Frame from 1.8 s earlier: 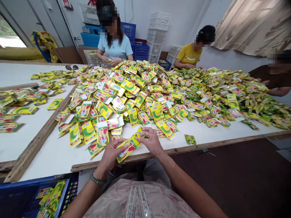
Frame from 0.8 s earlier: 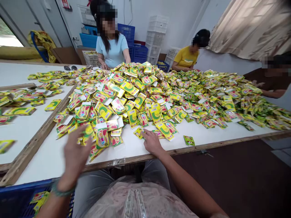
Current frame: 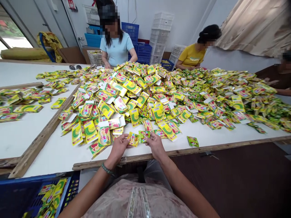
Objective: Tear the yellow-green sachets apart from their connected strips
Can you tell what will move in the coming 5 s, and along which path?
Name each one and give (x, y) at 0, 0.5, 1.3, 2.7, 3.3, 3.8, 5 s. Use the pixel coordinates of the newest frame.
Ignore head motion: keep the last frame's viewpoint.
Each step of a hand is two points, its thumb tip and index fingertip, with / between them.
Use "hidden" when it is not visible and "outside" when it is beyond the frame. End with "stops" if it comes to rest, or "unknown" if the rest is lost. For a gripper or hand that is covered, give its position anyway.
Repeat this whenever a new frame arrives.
yellow watermelon-print carton: (148, 125) (148, 125) hidden (134, 143) (127, 149) (23, 124) hidden
bunch of yellow-green sachets: (139, 138) (135, 146) (155, 133) (145, 131) hidden hidden hidden
left hand: (134, 137)/(132, 136) (135, 138)/(135, 143) unknown
right hand: (143, 136)/(143, 135) (138, 142)/(138, 145) (156, 134)/(158, 135) (142, 133)/(145, 132) (131, 143)/(130, 138) (145, 122)/(145, 112) (152, 129)/(153, 127)

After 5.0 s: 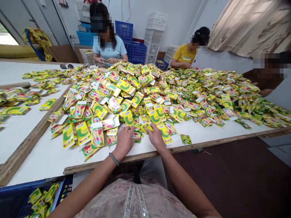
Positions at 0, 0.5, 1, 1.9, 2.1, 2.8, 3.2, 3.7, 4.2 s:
yellow watermelon-print carton: (98, 136) (98, 136) (98, 136) (114, 144) (116, 144) (115, 148) (113, 157) (107, 155) outside
bunch of yellow-green sachets: (141, 132) (139, 137) (130, 145) (131, 128) (130, 126) (128, 133) hidden hidden hidden
left hand: (136, 138)/(136, 128) (135, 137)/(133, 135) (130, 143)/(130, 143) (119, 140)/(119, 137) (120, 141)/(120, 139) (124, 142)/(125, 138) (122, 146)/(124, 143) (116, 142)/(118, 139) unknown
right hand: (147, 128)/(148, 126) (146, 137)/(145, 133) (132, 143)/(132, 136) (129, 125)/(128, 124) (131, 125)/(130, 125) (127, 135)/(127, 133) (123, 144)/(122, 147) (115, 146)/(114, 138) (137, 128)/(143, 130)

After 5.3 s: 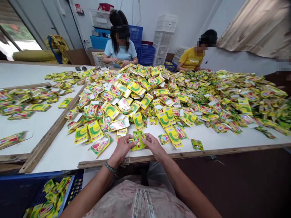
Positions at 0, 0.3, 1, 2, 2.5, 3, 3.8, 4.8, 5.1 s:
yellow watermelon-print carton: (118, 125) (117, 125) (127, 140) (131, 146) (125, 151) hidden hidden hidden hidden
yellow watermelon-print carton: hidden hidden hidden hidden hidden hidden (131, 139) (123, 149) (125, 149)
bunch of yellow-green sachets: (138, 140) (141, 139) (141, 129) (138, 132) hidden hidden hidden hidden hidden
bunch of yellow-green sachets: hidden hidden hidden hidden hidden hidden (150, 122) (141, 133) (136, 138)
left hand: (140, 142)/(138, 141) (127, 132)/(125, 126) (128, 138)/(130, 135) (132, 139)/(134, 135) (125, 139)/(124, 135) unknown
right hand: (142, 140)/(140, 138) (141, 139)/(141, 139) (142, 126)/(141, 123) (138, 137)/(137, 138) (133, 142)/(133, 139) (164, 137)/(165, 134) (153, 124)/(150, 125) (140, 135)/(143, 135) (138, 136)/(139, 136)

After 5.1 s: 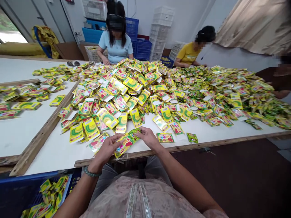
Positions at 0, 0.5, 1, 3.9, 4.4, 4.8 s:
bunch of yellow-green sachets: hidden hidden hidden (159, 130) (152, 136) (138, 139)
left hand: (126, 140)/(127, 135) (130, 142)/(130, 135) (131, 139)/(130, 134) (154, 132)/(151, 131) (151, 134)/(149, 137) (140, 140)/(138, 136)
right hand: (137, 133)/(138, 133) (134, 133)/(135, 133) (137, 135)/(134, 136) (167, 132)/(165, 129) (155, 136)/(157, 139) (141, 135)/(141, 136)

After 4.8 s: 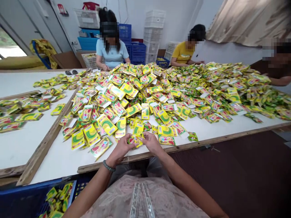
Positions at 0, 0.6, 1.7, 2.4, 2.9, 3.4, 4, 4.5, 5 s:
yellow watermelon-print carton: (138, 129) (138, 129) (140, 134) (140, 142) (133, 148) (135, 150) (133, 148) (127, 153) (31, 136)
bunch of yellow-green sachets: (136, 141) (131, 143) (156, 136) (151, 132) (144, 136) (147, 139) (140, 137) hidden hidden
left hand: (138, 142)/(136, 138) (132, 146)/(129, 140) (135, 133)/(143, 131) (140, 139)/(139, 138) (136, 141)/(135, 140) (138, 146)/(139, 140) (138, 143)/(138, 137) (132, 145)/(133, 142) unknown
right hand: (139, 136)/(139, 138) (130, 140)/(129, 139) (155, 136)/(155, 134) (148, 133)/(147, 131) (141, 139)/(143, 140) (142, 142)/(139, 141) (142, 137)/(143, 140) (131, 145)/(129, 148) (151, 129)/(144, 122)

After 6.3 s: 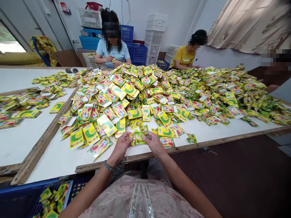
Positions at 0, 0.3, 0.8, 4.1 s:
bunch of yellow-green sachets: (138, 138) (138, 137) (138, 134) (146, 133)
left hand: (135, 137)/(133, 135) (135, 139)/(132, 136) (124, 131)/(121, 133) (101, 137)/(101, 132)
right hand: (142, 136)/(141, 136) (140, 136)/(140, 134) (140, 135)/(142, 134) (144, 127)/(143, 123)

